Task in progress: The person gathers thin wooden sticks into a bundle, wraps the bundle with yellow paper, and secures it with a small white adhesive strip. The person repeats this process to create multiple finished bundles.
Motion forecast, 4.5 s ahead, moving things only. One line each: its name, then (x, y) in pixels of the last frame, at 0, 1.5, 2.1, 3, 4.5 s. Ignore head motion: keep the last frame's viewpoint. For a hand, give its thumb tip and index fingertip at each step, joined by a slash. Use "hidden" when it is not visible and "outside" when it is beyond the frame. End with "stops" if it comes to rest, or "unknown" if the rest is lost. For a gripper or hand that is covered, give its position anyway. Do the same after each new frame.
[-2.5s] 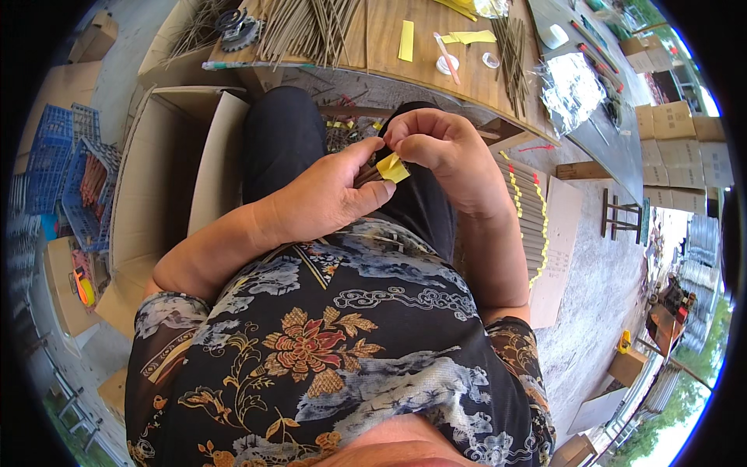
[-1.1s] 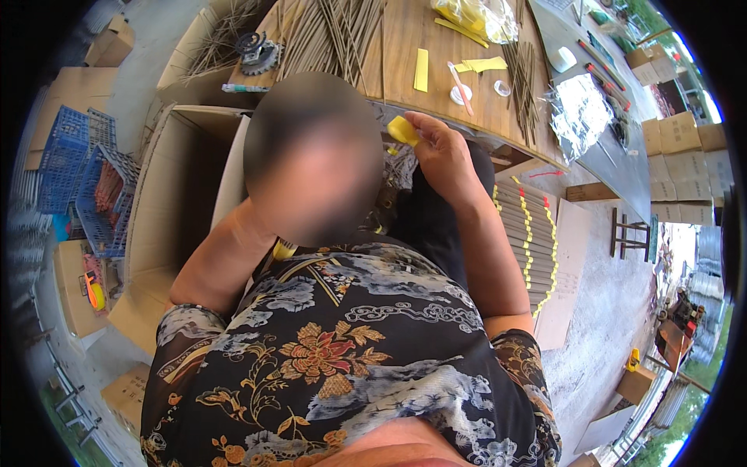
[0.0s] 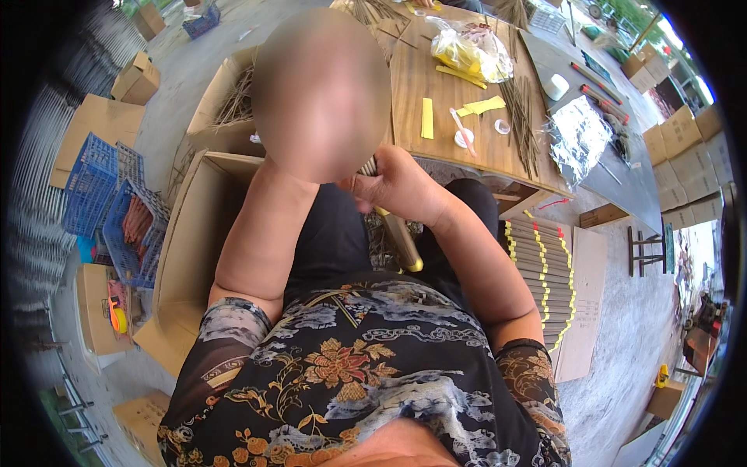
bundle of thin brown sticks: (388, 216) (386, 179) (391, 179) (391, 175) (391, 157)
left hand: (352, 43)/(366, 51) (362, 70)/(377, 62) (357, 79)/(383, 60) (378, 69)/(381, 53) (418, 113)/(382, 78)
right hand: (338, 170)/(346, 171) (353, 175)/(348, 167) (360, 189)/(351, 186) (358, 173)/(355, 167) (357, 154)/(355, 146)

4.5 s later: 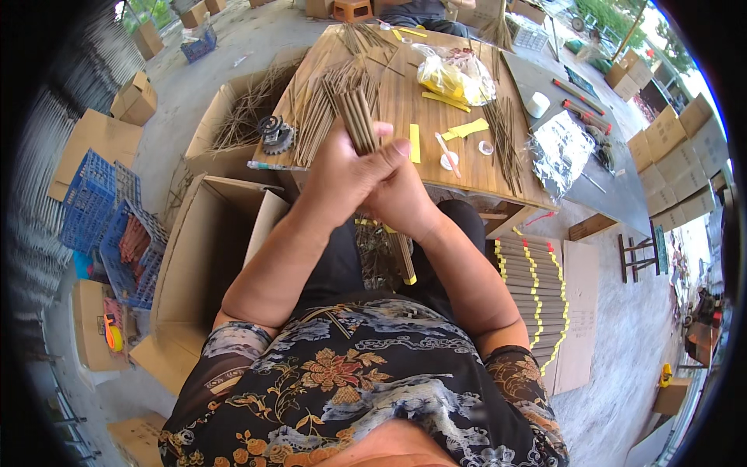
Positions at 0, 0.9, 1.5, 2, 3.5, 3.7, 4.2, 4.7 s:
bundle of thin brown sticks: (379, 181) (380, 130) (378, 201) (325, 276) (313, 239) (312, 239) (310, 242) (293, 245)
yellow paper strip: hidden hidden hidden hidden (417, 157) (416, 151) (404, 136) (384, 182)
yellow paper strip: hidden hidden hidden hidden hidden (405, 160) (376, 159) (376, 159)
left hand: (402, 140)/(370, 109) (407, 128)/(389, 89) (391, 206)/(388, 188) (388, 248)/(389, 237) (334, 210)/(342, 228) (334, 210)/(342, 228) (335, 211)/(341, 228) (319, 192)/(332, 210)
right hand: (349, 179)/(347, 172) (348, 199)/(346, 146) (381, 195)/(387, 181) (380, 217)/(383, 215) (415, 176)/(415, 175) (414, 165)/(418, 165) (412, 121)/(419, 123) (389, 150)/(381, 151)

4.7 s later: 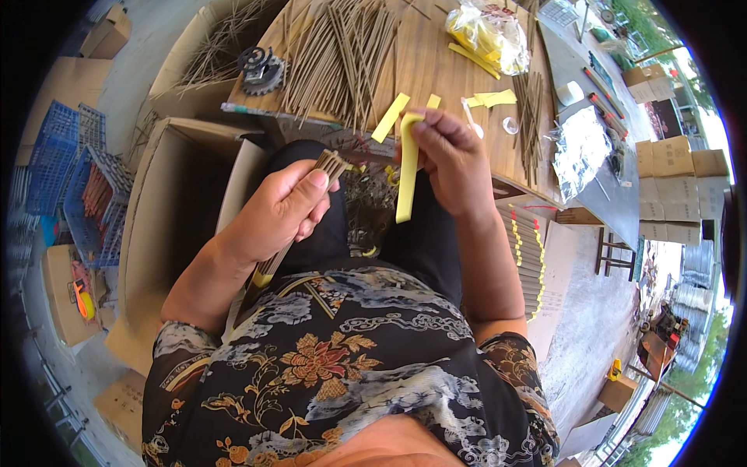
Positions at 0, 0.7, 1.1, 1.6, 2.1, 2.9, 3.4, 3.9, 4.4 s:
bundle of thin brown sticks: (284, 243) (303, 276) (310, 274) (312, 278) (330, 250) (350, 273) (344, 283) (347, 286) (352, 293)
yellow paper strip: (407, 163) (353, 206) (352, 209) (360, 213) (357, 201) (361, 216) (354, 228) (360, 231) (376, 246)
left hand: (323, 172)/(335, 193) (346, 209)/(362, 209) (338, 208)/(364, 213) (342, 201)/(363, 229) (346, 208)/(360, 186) (365, 235)/(350, 166) (368, 239)/(387, 213) (375, 241)/(385, 270) (381, 254)/(392, 271)
right hand: (421, 124)/(409, 121) (359, 212)/(364, 186) (362, 216)/(363, 188) (363, 223)/(370, 182) (364, 219)/(374, 216) (386, 246)/(370, 219) (387, 259)/(383, 236) (394, 258)/(383, 224) (397, 259)/(390, 247)

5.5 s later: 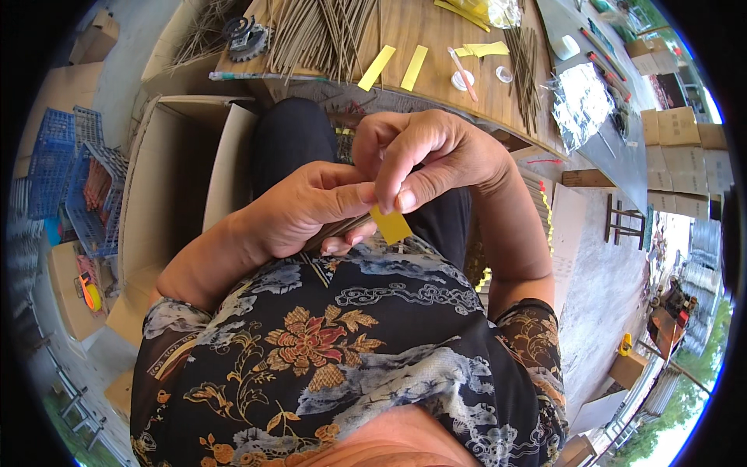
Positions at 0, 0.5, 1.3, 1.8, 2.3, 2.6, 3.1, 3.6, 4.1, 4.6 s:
bundle of thin brown sticks: (333, 231) (316, 203) (314, 204) (323, 208) (332, 211) (329, 156) (339, 105) (353, 110) (329, 132) (312, 140)
yellow paper strip: (388, 219) (351, 147) (351, 159) (357, 157) (374, 160) (363, 108) (368, 25) outside outside outside
pink glue applicator stick: (462, 74) (462, 74) (462, 74) (462, 74) (462, 74) (462, 74) (478, 50) (394, 53) (341, 44) (323, 49)
left hand: (372, 181)/(388, 209) (336, 149)/(360, 155) (328, 136)/(363, 156) (341, 148)/(368, 161) (374, 160)/(379, 186) (359, 95)/(367, 113) (348, 14)/(371, 24) outside outside/(346, 3) outside/(327, 2)
right hand: (408, 210)/(384, 199) (352, 166)/(372, 164) (357, 176)/(382, 159) (364, 185)/(379, 137) (376, 195)/(396, 145) (462, 81)/(467, 74) (479, 81)/(473, 83) (423, 119)/(405, 106) (368, 135)/(379, 83) (363, 139)/(368, 87)

